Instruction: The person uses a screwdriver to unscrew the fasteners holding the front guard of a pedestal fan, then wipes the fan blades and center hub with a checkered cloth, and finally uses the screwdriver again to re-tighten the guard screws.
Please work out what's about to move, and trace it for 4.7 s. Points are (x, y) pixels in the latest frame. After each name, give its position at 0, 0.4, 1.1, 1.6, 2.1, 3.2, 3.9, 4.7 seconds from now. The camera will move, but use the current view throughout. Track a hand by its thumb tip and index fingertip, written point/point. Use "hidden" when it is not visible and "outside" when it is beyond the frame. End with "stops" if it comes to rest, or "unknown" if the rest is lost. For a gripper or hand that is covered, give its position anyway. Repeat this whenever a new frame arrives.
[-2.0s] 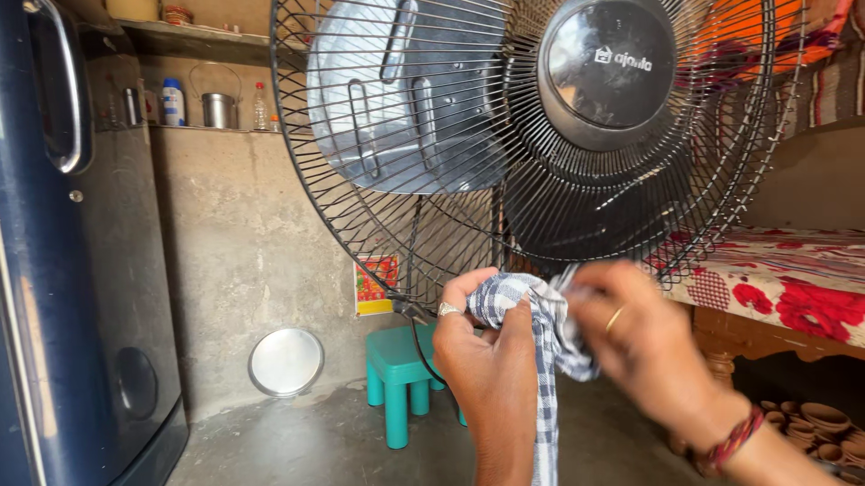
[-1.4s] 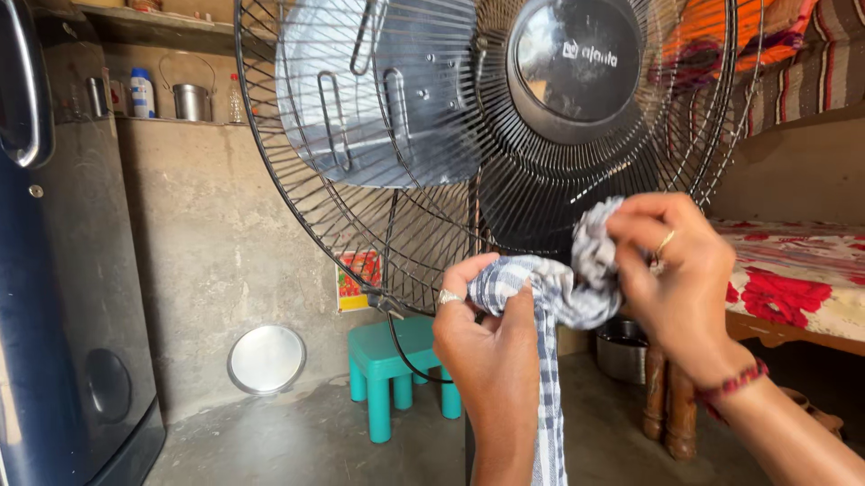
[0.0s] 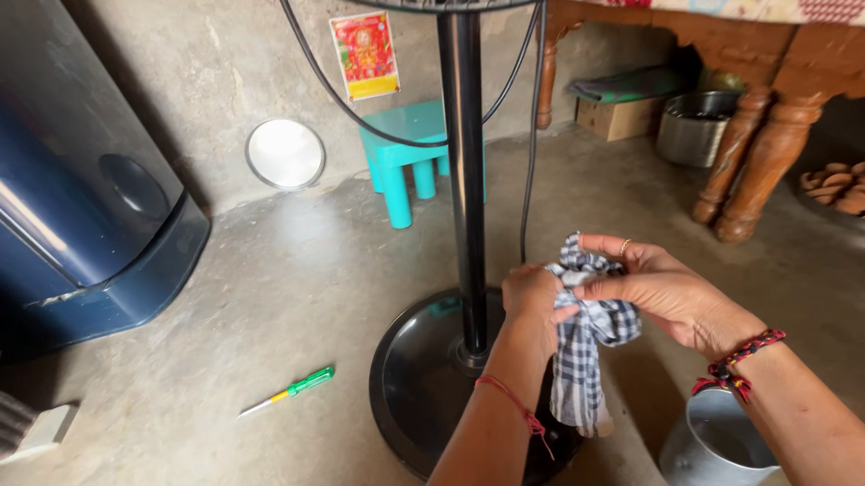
blue and white checkered cloth: (584, 324) (578, 334) (548, 378) (573, 382) (573, 382) (573, 382) hidden hidden
green-handled screwdriver: (289, 390) (289, 390) (289, 390) (289, 390) (289, 390) (306, 390) (224, 188) (133, 66)
left hand: (552, 280)/(555, 265) (558, 306)/(556, 290) (511, 381)/(511, 368) (507, 359)/(498, 351) (403, 353)/(389, 345) (311, 387)/(306, 406) (250, 181)/(267, 180) (153, 108)/(133, 55)
right hand: (577, 289)/(570, 245) (567, 308)/(557, 272) (539, 331)/(536, 320) (516, 359)/(511, 346) (400, 352)/(399, 344) (340, 398)/(336, 391) (259, 215)/(255, 183) (238, 32)/(235, 42)

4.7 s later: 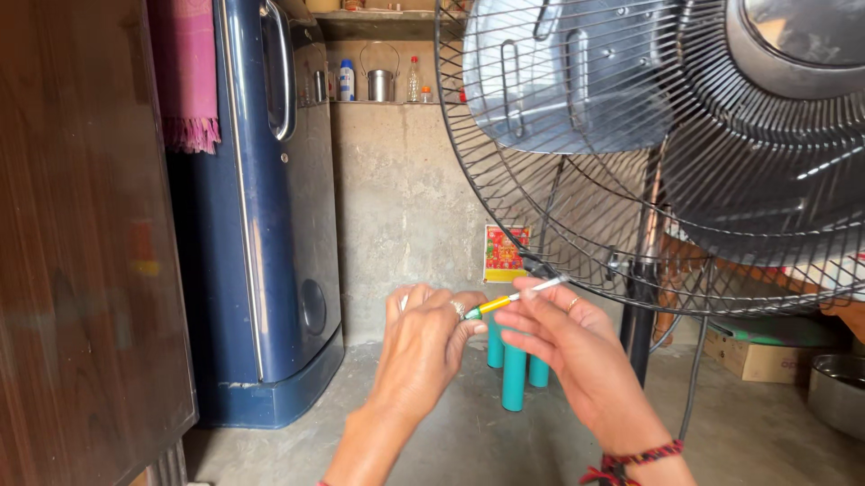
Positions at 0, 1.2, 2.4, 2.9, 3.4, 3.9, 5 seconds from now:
green-handled screwdriver: (487, 308) (432, 237) (453, 227) (457, 228) stops
left hand: (480, 325)/(481, 299) (402, 215)/(402, 219) (452, 211)/(444, 203) (453, 215)/(444, 207) (444, 216)/(432, 207) (434, 194)/(433, 203) (380, 201)/(414, 209)
right hand: (530, 295)/(515, 291) (549, 288)/(544, 285) (604, 289)/(589, 284) (590, 288)/(579, 285) (568, 281)/(563, 281) (558, 276)/(556, 273) (559, 276)/(553, 271)

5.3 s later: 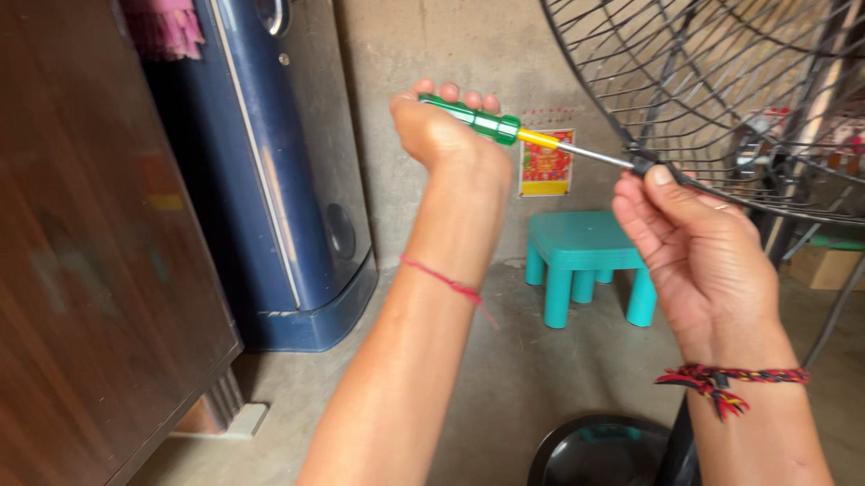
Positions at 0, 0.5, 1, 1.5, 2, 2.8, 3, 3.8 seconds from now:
green-handled screwdriver: (519, 134) (536, 109) (525, 131) (518, 137) (530, 120) (530, 125) (532, 119) (530, 130)
left hand: (415, 94)/(427, 91) (436, 17)/(452, 53) (419, 84)/(468, 85) (413, 96)/(451, 105) (424, 38)/(459, 90) (415, 73)/(455, 86) (414, 62)/(463, 75) (426, 68)/(461, 80)
right hand: (662, 175)/(651, 172) (666, 176)/(654, 173) (662, 181)/(646, 179) (655, 188)/(640, 186) (658, 187)/(643, 186) stops

